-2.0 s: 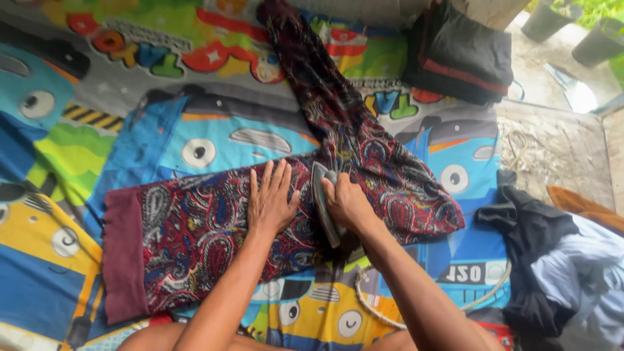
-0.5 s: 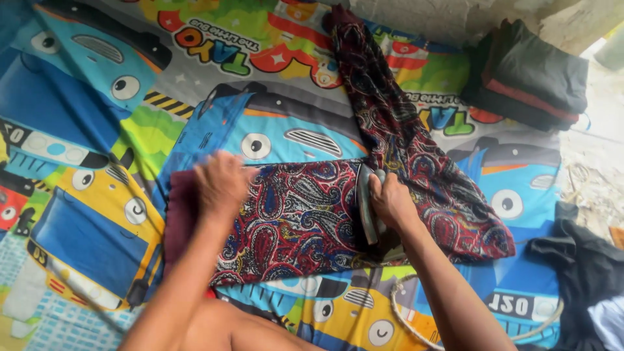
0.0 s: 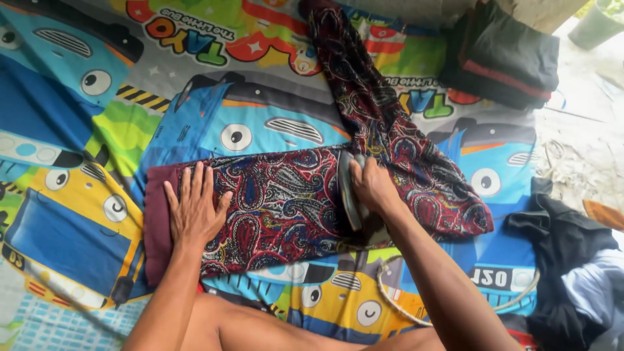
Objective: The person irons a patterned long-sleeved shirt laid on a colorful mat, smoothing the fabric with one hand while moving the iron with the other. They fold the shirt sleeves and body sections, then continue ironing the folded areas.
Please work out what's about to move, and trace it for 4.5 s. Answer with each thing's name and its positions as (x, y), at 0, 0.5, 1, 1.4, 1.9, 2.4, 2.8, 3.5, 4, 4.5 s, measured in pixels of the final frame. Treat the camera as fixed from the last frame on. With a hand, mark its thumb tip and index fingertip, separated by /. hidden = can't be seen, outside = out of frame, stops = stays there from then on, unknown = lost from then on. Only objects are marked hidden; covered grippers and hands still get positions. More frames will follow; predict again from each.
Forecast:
silver corded clothes iron: (353, 193) (355, 225) (275, 223) (308, 212) (330, 212) (338, 192) (369, 208) (361, 195) (365, 199) (353, 192)
left hand: (229, 192)/(209, 168) (229, 192)/(208, 169) (242, 213)/(226, 189) (248, 214)/(218, 185) (256, 202)/(243, 178) (282, 199)/(266, 171) (267, 195)/(249, 169) (329, 184)/(328, 161) (337, 191)/(325, 156) (325, 151)/(305, 147)
right hand: (348, 166)/(363, 178) (347, 194)/(362, 205) (270, 199)/(290, 202) (295, 186)/(314, 193) (322, 182)/(334, 195) (331, 166)/(345, 182) (370, 173)/(373, 198) (377, 156)/(379, 174) (401, 181)/(416, 158) (348, 166)/(353, 185)

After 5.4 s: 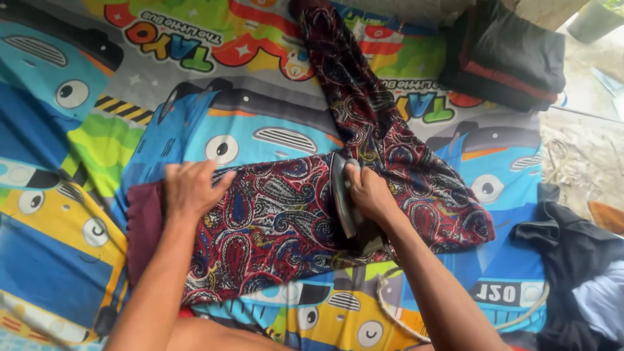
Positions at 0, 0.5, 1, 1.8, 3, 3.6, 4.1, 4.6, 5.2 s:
silver corded clothes iron: (345, 197) (342, 198) (345, 200) (334, 208) (318, 194) (321, 237) (323, 247) (330, 195) (410, 209)
left hand: (233, 176)/(209, 177) (232, 189)/(220, 171) (235, 225)/(212, 194) (194, 233)/(173, 199) (195, 229)/(175, 199) (298, 250)/(281, 220) (289, 238)/(274, 210) (300, 202)/(285, 175) (299, 197)/(284, 171)
right hand: (347, 168)/(354, 187) (340, 163)/(347, 183) (344, 174)/(353, 190) (330, 179)/(337, 198) (314, 162)/(324, 177) (315, 213)/(326, 228) (322, 224)/(331, 237) (329, 169)/(341, 182) (422, 179)/(427, 197)

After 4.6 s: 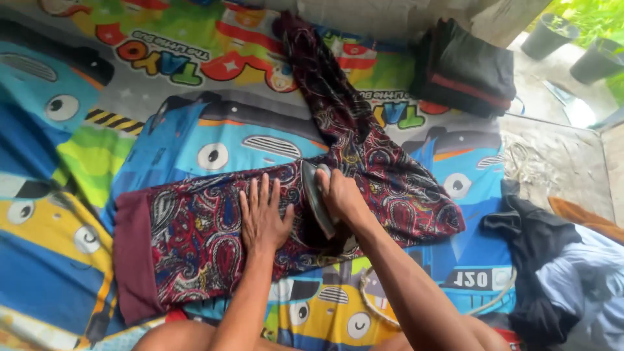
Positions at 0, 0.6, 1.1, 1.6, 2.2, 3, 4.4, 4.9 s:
silver corded clothes iron: (320, 200) (397, 211) (382, 209) (421, 212) (442, 212) (440, 215) (427, 193) (449, 214)
left hand: (292, 207)/(277, 182) (290, 202)/(276, 178) (290, 204)/(276, 178) (291, 202)/(276, 179) (291, 204)/(276, 177) (290, 206)/(277, 180) (406, 170)/(413, 156) (405, 166)/(412, 155)
right hand: (318, 174)/(330, 187) (403, 181)/(409, 198) (384, 183)/(393, 199) (430, 181)/(435, 198) (452, 193)/(456, 195) (457, 184)/(457, 200) (429, 167)/(434, 185) (455, 190)/(458, 210)

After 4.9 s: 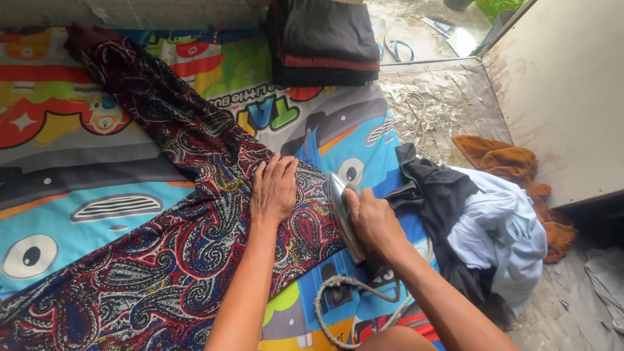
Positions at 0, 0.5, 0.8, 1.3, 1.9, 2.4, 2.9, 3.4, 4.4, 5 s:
silver corded clothes iron: (349, 218) (352, 227) (342, 209) (347, 210) (313, 215) (338, 219) (229, 264) (243, 255) (342, 237) outside
left hand: (292, 178)/(297, 161) (294, 180)/(297, 162) (273, 196)/(268, 175) (233, 226)/(218, 195) (234, 234)/(204, 200) (223, 234)/(196, 204) (188, 236)/(172, 211) (181, 238)/(170, 211) (162, 269)/(136, 240) outside
right hand: (345, 192)/(360, 208) (351, 199)/(362, 215) (343, 179)/(353, 194) (348, 179)/(358, 194) (309, 183)/(327, 193) (338, 191)/(353, 202) (206, 241)/(234, 241) (225, 227)/(253, 230) (340, 212)/(351, 213) outside

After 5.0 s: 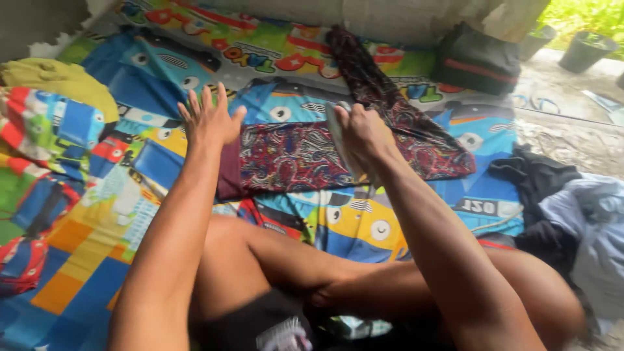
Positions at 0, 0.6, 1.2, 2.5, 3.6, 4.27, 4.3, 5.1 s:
silver corded clothes iron: (346, 142) (291, 167) (283, 146) (364, 140) (277, 164) (257, 165) (257, 166) (256, 160)
left hand: (244, 110)/(221, 87) (257, 153)/(254, 134) (265, 148)/(258, 131) (271, 139)/(256, 125) (232, 160)/(216, 153) (230, 163)/(219, 155) (230, 163)/(219, 155) (227, 160)/(218, 148)
right hand: (336, 108)/(353, 122) (285, 136)/(298, 149) (280, 120)/(293, 136) (360, 117)/(371, 134) (277, 137)/(288, 152) (253, 147)/(266, 157) (253, 145)/(266, 155) (251, 139)/(263, 149)

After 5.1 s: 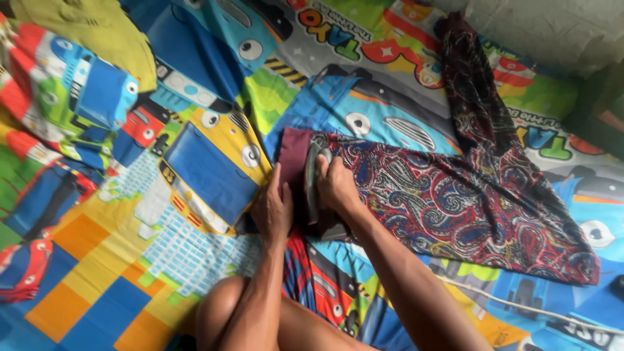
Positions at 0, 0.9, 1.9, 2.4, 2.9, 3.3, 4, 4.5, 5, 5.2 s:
silver corded clothes iron: (318, 185) (345, 180) (455, 218) (474, 190) (465, 190) stops
left hand: (286, 183)/(277, 162) (312, 160)/(306, 138) (352, 166)/(347, 142) (361, 165)/(343, 139) (402, 171)/(399, 148) (343, 146)/(335, 129) (355, 132)/(342, 126) (365, 150)/(355, 128) (321, 168)/(316, 143) (317, 161)/(314, 138)
right hand: (319, 158)/(328, 170) (348, 152)/(357, 166) (455, 198)/(460, 207) (478, 166)/(482, 180) (475, 159)/(479, 174) (474, 158)/(479, 175) (477, 162)/(480, 177) (476, 163)/(481, 178) (478, 164)/(481, 179) (475, 156)/(476, 173)

